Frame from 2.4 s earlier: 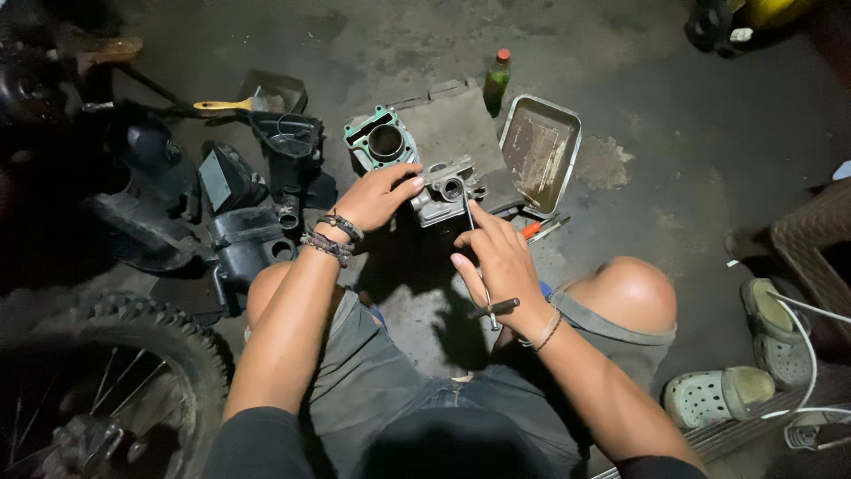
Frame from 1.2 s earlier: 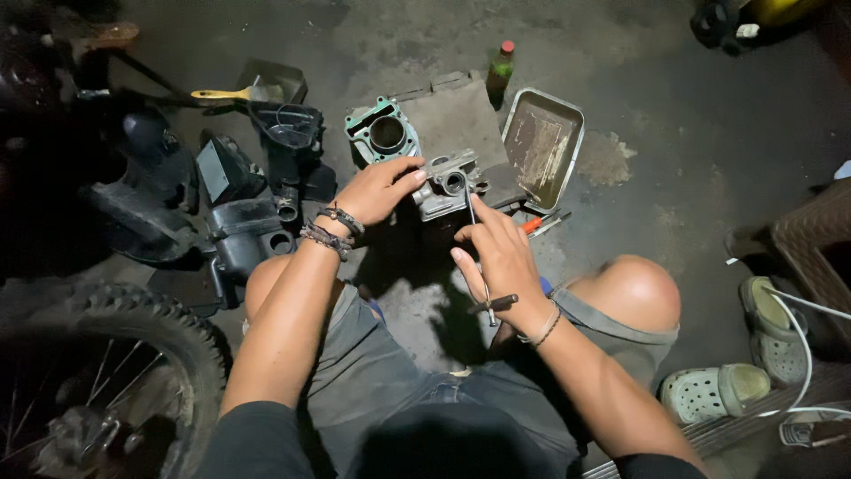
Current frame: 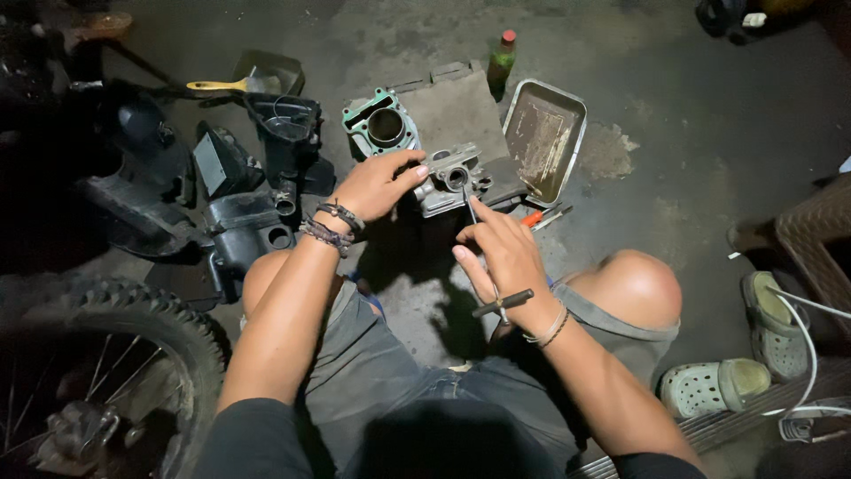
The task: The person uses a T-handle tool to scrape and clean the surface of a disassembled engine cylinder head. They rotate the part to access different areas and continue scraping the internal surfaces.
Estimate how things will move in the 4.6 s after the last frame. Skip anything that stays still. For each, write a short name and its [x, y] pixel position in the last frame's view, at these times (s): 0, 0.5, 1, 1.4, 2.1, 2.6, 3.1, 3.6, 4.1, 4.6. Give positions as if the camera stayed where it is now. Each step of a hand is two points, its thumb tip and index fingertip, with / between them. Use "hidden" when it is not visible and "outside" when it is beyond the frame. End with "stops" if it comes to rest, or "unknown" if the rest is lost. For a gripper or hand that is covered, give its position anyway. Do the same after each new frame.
metal T-handle tool: [487, 261] [508, 261] [542, 212] [537, 220] [518, 248] [510, 254] stops
left hand: [421, 166]/[424, 152] [438, 176]/[432, 146] [441, 178]/[435, 151] [438, 176]/[434, 152] [428, 173]/[429, 157] [419, 164]/[424, 156] stops
right hand: [457, 250]/[464, 242] [478, 234]/[480, 244] [513, 172]/[487, 219] [503, 181]/[491, 228] [492, 222]/[483, 235] [482, 234]/[480, 239] [478, 236]/[477, 237] stops

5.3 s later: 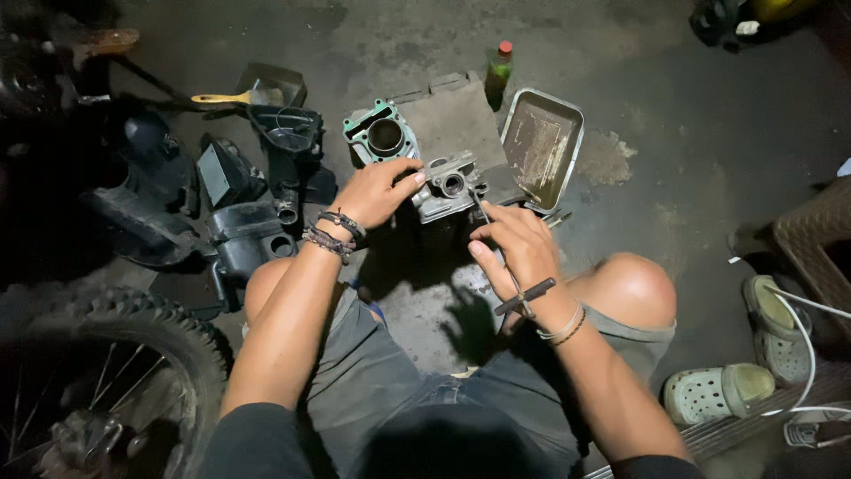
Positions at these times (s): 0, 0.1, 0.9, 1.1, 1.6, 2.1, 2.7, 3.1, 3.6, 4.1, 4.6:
metal T-handle tool: [505, 263] [507, 263] [506, 260] [507, 259] [506, 258] [508, 258] [509, 256] [508, 255] [509, 257] [514, 253] [534, 237]
right hand: [473, 245]/[474, 240] [475, 245]/[474, 242] [474, 244]/[475, 239] [475, 244]/[478, 239] [473, 244]/[475, 238] [474, 242]/[476, 236] [476, 240]/[476, 234] [476, 240]/[477, 237] [476, 240]/[479, 237] [484, 230]/[479, 231] [510, 207]/[485, 222]

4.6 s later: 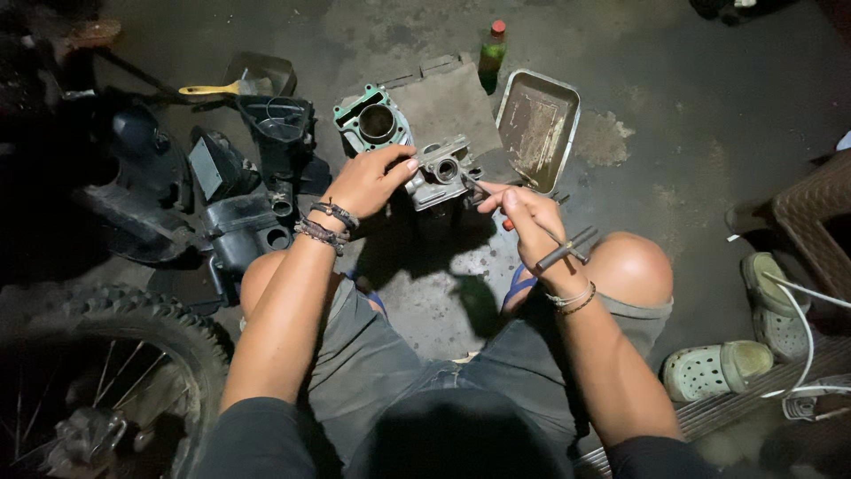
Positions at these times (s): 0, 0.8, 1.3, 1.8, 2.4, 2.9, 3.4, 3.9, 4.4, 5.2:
metal T-handle tool: [531, 221] [523, 229] [505, 236] [482, 243] stops
right hand: [505, 191]/[481, 207] [496, 202]/[481, 215] [476, 217]/[467, 215] [449, 224]/[441, 213] [450, 227]/[444, 219] [452, 222]/[446, 215] [451, 223]/[445, 216] stops

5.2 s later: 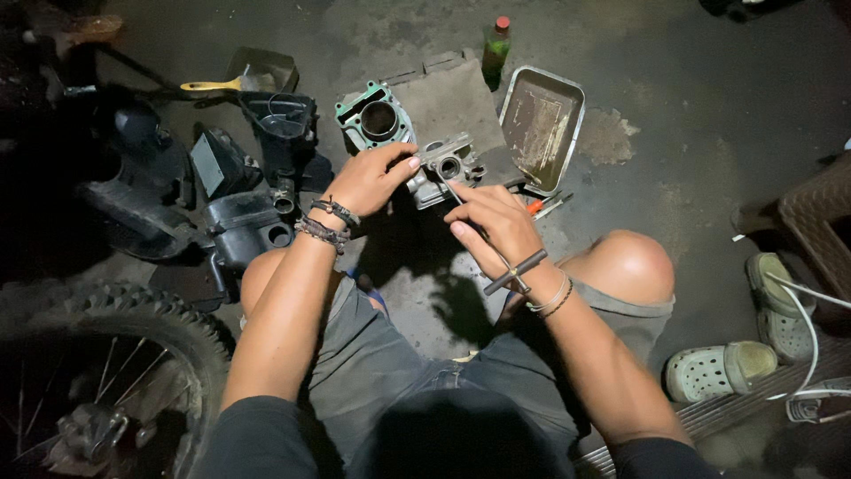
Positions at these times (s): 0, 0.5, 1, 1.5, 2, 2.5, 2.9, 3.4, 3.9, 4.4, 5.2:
silver engine cylinder head: [441, 169] [443, 169] [443, 169] [442, 169] [442, 170] [442, 169] [442, 169] [442, 170] [444, 171] [455, 174] [457, 177]
metal T-handle tool: [487, 241] [491, 233] [492, 231] [495, 235] [497, 236] [493, 244] [496, 250] [506, 249] [515, 246] [503, 277] [517, 267]
left hand: [414, 158]/[418, 149] [413, 157]/[418, 148] [413, 158]/[418, 150] [412, 156]/[417, 148] [413, 156]/[417, 147] [413, 157]/[418, 148] [413, 156]/[418, 148] [413, 156]/[419, 147] [416, 158]/[421, 147] [442, 174]/[435, 151] [445, 175]/[434, 150]
right hand: [453, 226]/[449, 221] [459, 217]/[454, 211] [462, 214]/[457, 206] [464, 215]/[460, 209] [467, 222]/[464, 212] [465, 232]/[463, 221] [465, 238]/[465, 229] [472, 239]/[474, 234] [478, 231]/[479, 232] [470, 262]/[473, 259] [489, 243]/[479, 259]

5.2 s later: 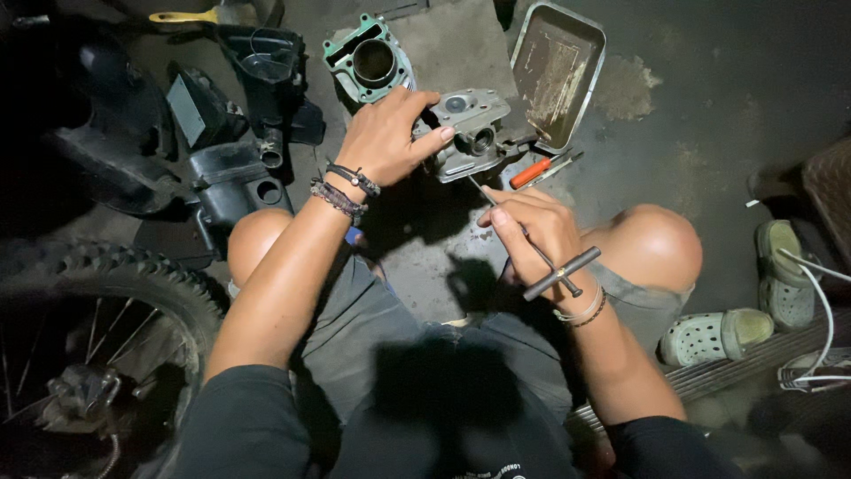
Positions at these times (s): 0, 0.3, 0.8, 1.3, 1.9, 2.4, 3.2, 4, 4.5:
metal T-handle tool: [527, 238] [530, 237] [516, 242] [510, 249] [506, 257] [501, 258] [501, 255] [489, 257] [480, 260]
left hand: [449, 130]/[438, 99] [450, 130]/[438, 97] [450, 135]/[431, 89] [445, 149]/[426, 107] stops
right hand: [498, 211]/[484, 228] [502, 208]/[488, 225] [489, 221]/[475, 225] [481, 233]/[481, 233] [477, 237]/[478, 243] [469, 241]/[475, 245] [468, 239]/[477, 244] [458, 245]/[463, 243] [446, 245]/[456, 247]

